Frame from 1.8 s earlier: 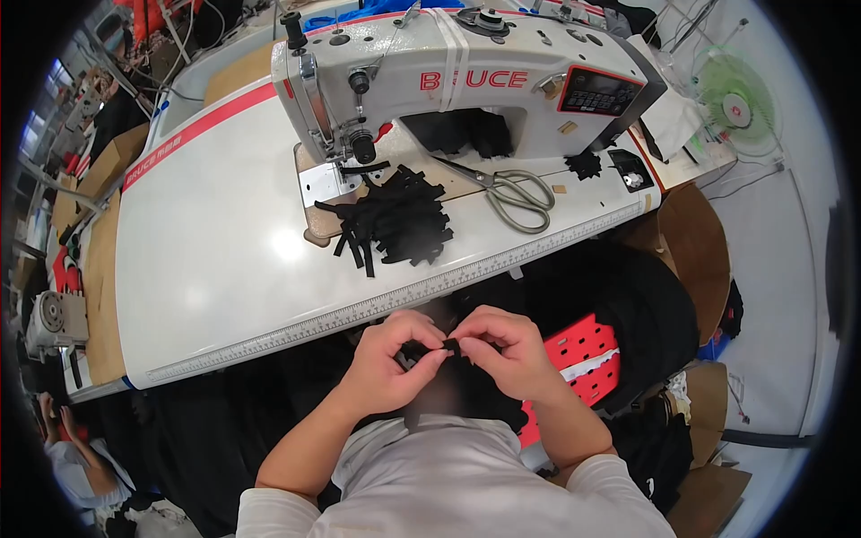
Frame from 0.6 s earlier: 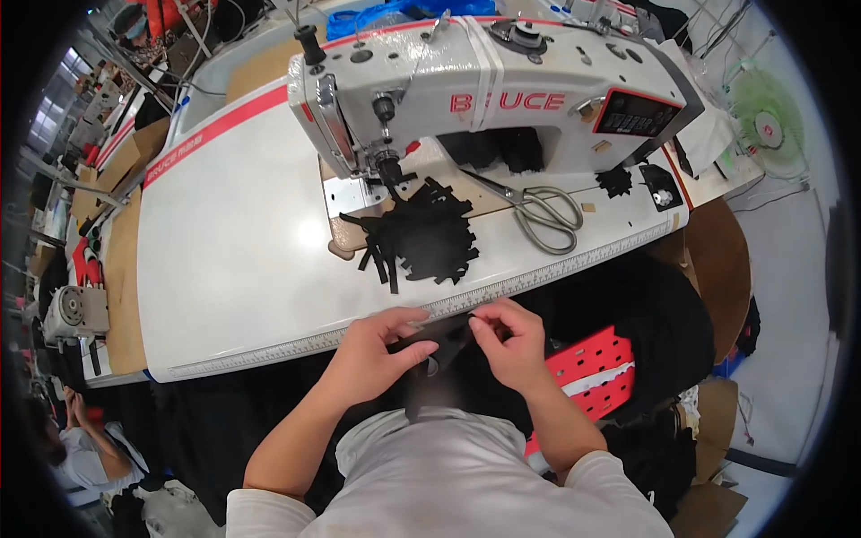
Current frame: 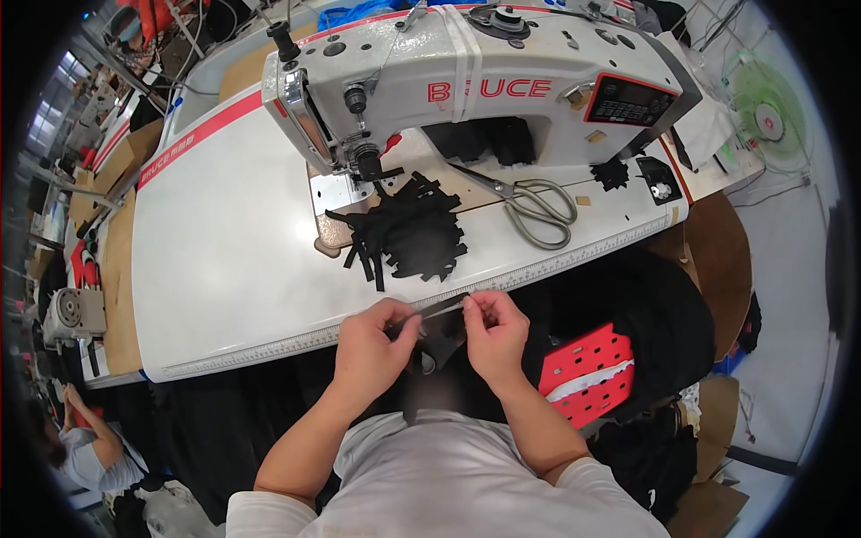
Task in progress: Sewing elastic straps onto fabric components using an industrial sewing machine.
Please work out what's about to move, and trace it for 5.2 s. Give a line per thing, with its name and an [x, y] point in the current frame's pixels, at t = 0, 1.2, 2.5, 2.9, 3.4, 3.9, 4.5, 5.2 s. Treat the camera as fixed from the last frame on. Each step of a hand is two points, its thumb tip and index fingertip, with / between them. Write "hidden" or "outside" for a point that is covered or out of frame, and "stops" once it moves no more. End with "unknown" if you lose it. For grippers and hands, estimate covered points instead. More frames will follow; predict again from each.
metal scissors with olive-grey handles: [519, 200] [519, 200] [453, 309] [440, 293] [452, 275] [501, 292] [490, 286] [491, 284]
long black elastic strap: [441, 307] [441, 306] [389, 293] [388, 298] [410, 292] [449, 311] [443, 306] [443, 304]
left hand: [416, 320]/[410, 316] [416, 321]/[410, 315] [390, 219]/[389, 221] [387, 224]/[386, 230] [401, 288]/[395, 283] [421, 328]/[419, 324] [414, 323]/[409, 320] [418, 319]/[412, 312]
right hand: [469, 301]/[472, 302] [471, 298]/[476, 303] [455, 358]/[430, 302] [444, 323]/[423, 278] [427, 311]/[435, 255] [475, 304]/[490, 281] [474, 296]/[490, 273] [474, 294]/[491, 269]

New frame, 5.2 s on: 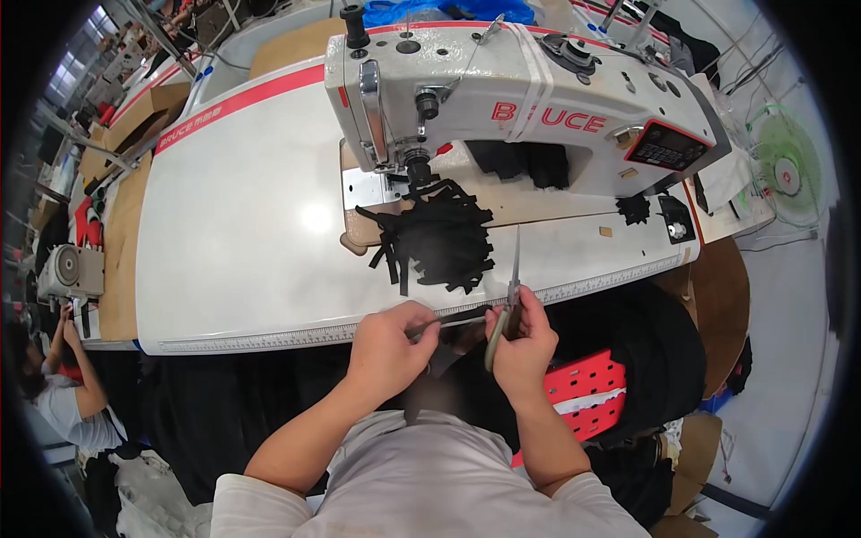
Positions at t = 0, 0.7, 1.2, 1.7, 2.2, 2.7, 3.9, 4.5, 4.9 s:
metal scissors with olive-grey handles: [510, 303] [467, 323] [466, 296] [477, 282] [483, 284] [428, 303] [511, 310] stops
long black elastic strap: [461, 316] [420, 306] [424, 306] [409, 317] [446, 305] [415, 332] [466, 319] stops
left hand: [435, 328]/[429, 320] [421, 232]/[419, 236] [423, 227]/[424, 231] [413, 252]/[411, 254] [438, 295]/[433, 272] [408, 315]/[402, 306] [438, 328]/[434, 322] stops
right hand: [492, 310]/[512, 288] [454, 344]/[448, 313] [454, 316]/[449, 282] [464, 303]/[461, 284] [457, 305]/[473, 258] [432, 320]/[436, 283] [494, 315]/[512, 301] [493, 315]/[513, 293] [494, 315]/[515, 290]

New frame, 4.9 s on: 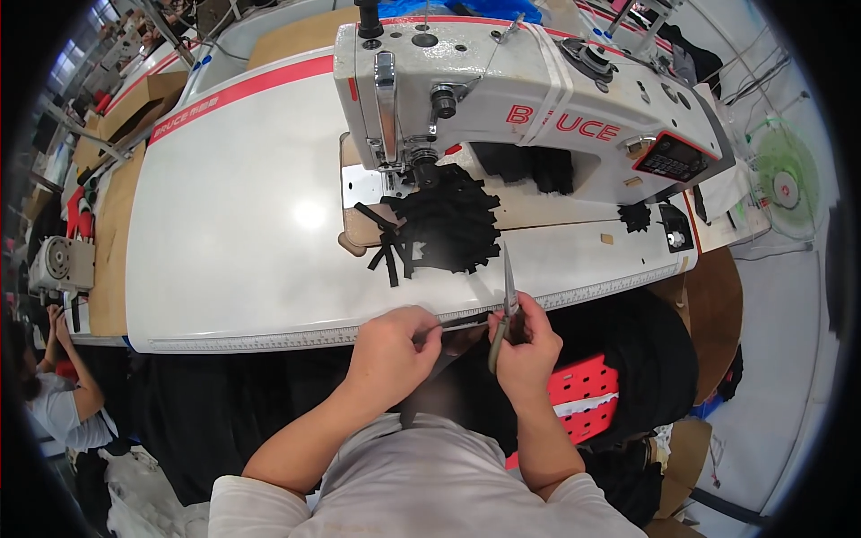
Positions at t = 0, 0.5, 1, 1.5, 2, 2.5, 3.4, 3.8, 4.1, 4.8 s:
metal scissors with olive-grey handles: [509, 309] [506, 306] [497, 337] [465, 307] [472, 289] [508, 314] [508, 310] [536, 282] [479, 336] [458, 298]
long black elastic strap: [464, 321] [463, 319] [441, 299] [422, 294] [419, 313] [470, 326] [462, 321] [440, 315] [428, 302] [413, 307]
left hand: [435, 331]/[431, 326] [434, 330]/[430, 324] [444, 224]/[443, 226] [423, 228]/[424, 232] [417, 256]/[414, 253] [454, 333]/[455, 321] [432, 333]/[427, 327] [439, 262]/[439, 262] [426, 234]/[427, 235] [408, 235]/[409, 240]
right hand: [493, 319]/[515, 294] [492, 314]/[512, 294] [481, 360]/[480, 323] [445, 324]/[447, 294] [449, 313]/[463, 279] [480, 326]/[499, 295] [493, 314]/[511, 296] [514, 290]/[540, 268] [458, 356]/[455, 325] [442, 317]/[450, 284]

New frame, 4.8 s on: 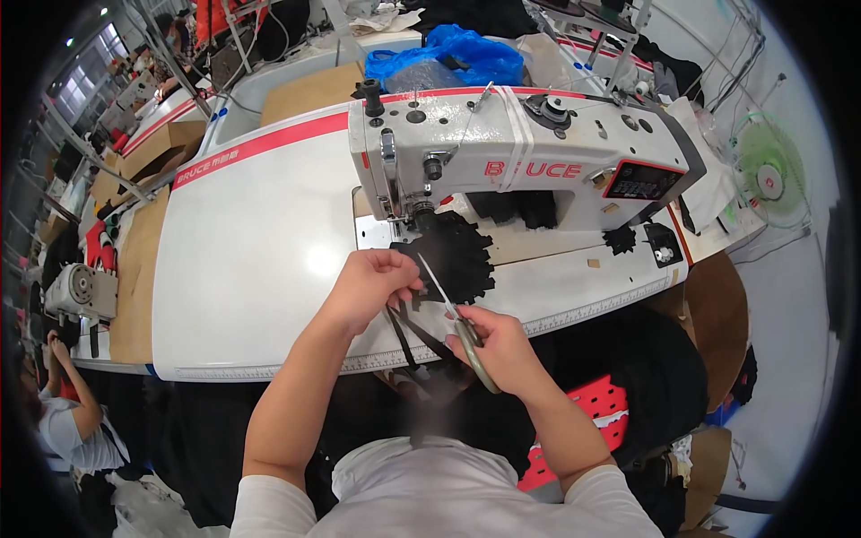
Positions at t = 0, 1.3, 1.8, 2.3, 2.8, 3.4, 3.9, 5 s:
metal scissors with olive-grey handles: [461, 325] [510, 334] [507, 332] [480, 352] [461, 322] [485, 333] [508, 331] [483, 350]
long black elastic strap: [422, 335] [467, 345] [468, 343] [435, 331] [425, 330] [456, 345] [469, 344] [435, 332]
left hand: [415, 273]/[416, 277] [440, 356]/[435, 353] [438, 351]/[434, 348] [433, 268]/[432, 271] [423, 263]/[423, 267] [452, 353]/[453, 329] [443, 356]/[439, 353] [432, 264]/[431, 266]
right hand: [448, 343]/[454, 315] [496, 340]/[511, 323] [495, 338]/[509, 320] [465, 369]/[462, 346] [450, 339]/[452, 314] [462, 350]/[475, 312] [495, 340]/[507, 326] [468, 368]/[466, 345]

